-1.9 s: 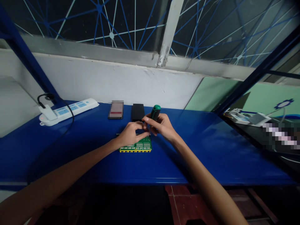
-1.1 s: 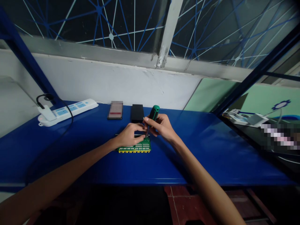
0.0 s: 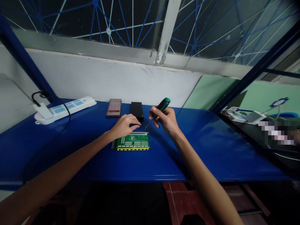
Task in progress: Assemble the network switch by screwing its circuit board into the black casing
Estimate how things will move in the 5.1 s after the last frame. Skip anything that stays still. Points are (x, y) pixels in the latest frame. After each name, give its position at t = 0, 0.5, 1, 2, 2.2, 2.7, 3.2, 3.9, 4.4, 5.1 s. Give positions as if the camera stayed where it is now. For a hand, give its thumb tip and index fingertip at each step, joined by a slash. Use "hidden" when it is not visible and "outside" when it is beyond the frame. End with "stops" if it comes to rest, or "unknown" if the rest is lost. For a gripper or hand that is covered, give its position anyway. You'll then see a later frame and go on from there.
green and black screwdriver: (158, 111) (155, 113) (146, 118) (143, 121) (142, 121) (137, 119) (138, 121) stops
left hand: (140, 125)/(143, 126) (136, 118)/(140, 116) (137, 139)/(138, 140) (136, 142)/(138, 143) (135, 142)/(137, 142) (135, 143)/(135, 141) (136, 142)/(137, 140) (136, 144)/(141, 138) stops
right hand: (152, 107)/(151, 114) (147, 110)/(146, 119) (138, 119)/(144, 130) (134, 125)/(143, 134) (133, 126)/(140, 132) (132, 115)/(136, 115) (132, 122)/(134, 118) (128, 126)/(128, 123) (128, 125)/(128, 125) (128, 125)/(129, 125)

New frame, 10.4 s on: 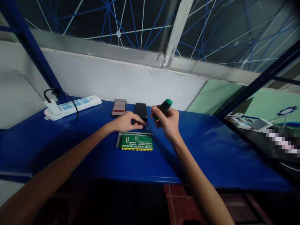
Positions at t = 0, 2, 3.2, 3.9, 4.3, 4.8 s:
green and black screwdriver: (160, 112) (130, 115) (129, 115) (132, 115) stops
right hand: (152, 106)/(152, 112) (121, 117)/(125, 115) stops

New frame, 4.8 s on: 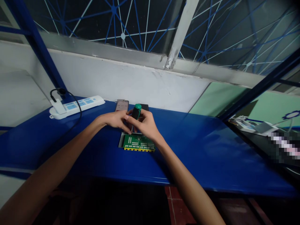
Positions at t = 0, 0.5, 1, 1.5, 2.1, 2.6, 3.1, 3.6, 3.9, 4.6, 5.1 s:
left hand: (130, 133)/(132, 129) (130, 134)/(136, 128) (131, 133)/(133, 129) (131, 133)/(134, 129) (130, 133)/(134, 128) (129, 133)/(134, 129) (130, 133)/(137, 125) (130, 133)/(136, 125) (130, 133)/(133, 127) (130, 133)/(137, 124) (130, 134)/(140, 120)

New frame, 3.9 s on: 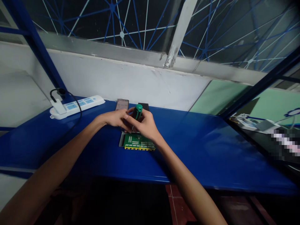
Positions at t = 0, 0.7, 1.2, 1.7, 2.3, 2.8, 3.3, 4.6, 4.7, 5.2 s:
left hand: (130, 132)/(133, 126) (130, 132)/(137, 123) (131, 133)/(140, 119) (131, 133)/(141, 117) (131, 133)/(137, 125) (131, 133)/(137, 126) (132, 133)/(135, 128) (131, 134)/(133, 127) (131, 134)/(134, 128) (132, 134)/(133, 130)
right hand: (125, 117)/(127, 114) (125, 116)/(127, 114) (125, 116)/(127, 114) (126, 116)/(127, 113) (127, 115)/(128, 113) (127, 115)/(128, 112) (127, 115)/(128, 112) (126, 115)/(129, 113) (126, 115)/(129, 113) (130, 111)/(132, 112)

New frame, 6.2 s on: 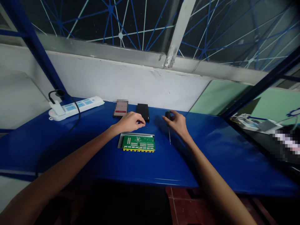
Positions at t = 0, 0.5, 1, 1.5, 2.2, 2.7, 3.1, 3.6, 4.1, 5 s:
green and black screwdriver: (168, 123) (162, 129) stops
green circuit board with yellow ports: (139, 144) (139, 144) (139, 144) (140, 144) (141, 133) (139, 126) (142, 122) (144, 118) (145, 115) (147, 115)
left hand: (144, 125)/(145, 126) (138, 133)/(142, 123) (136, 150)/(151, 130) (136, 153)/(151, 133) (136, 140)/(147, 121) (135, 130)/(143, 118) (134, 126)/(139, 111) (133, 121)/(135, 108) (135, 120)/(136, 106) (137, 113)/(136, 118)
right hand: (163, 116)/(166, 112) (157, 124)/(161, 120) (156, 123)/(161, 118) (156, 122)/(161, 119) (159, 117)/(163, 114) (145, 133)/(149, 118) (148, 131)/(153, 118) (151, 128)/(156, 115) (152, 124)/(159, 109) (160, 115)/(157, 115)

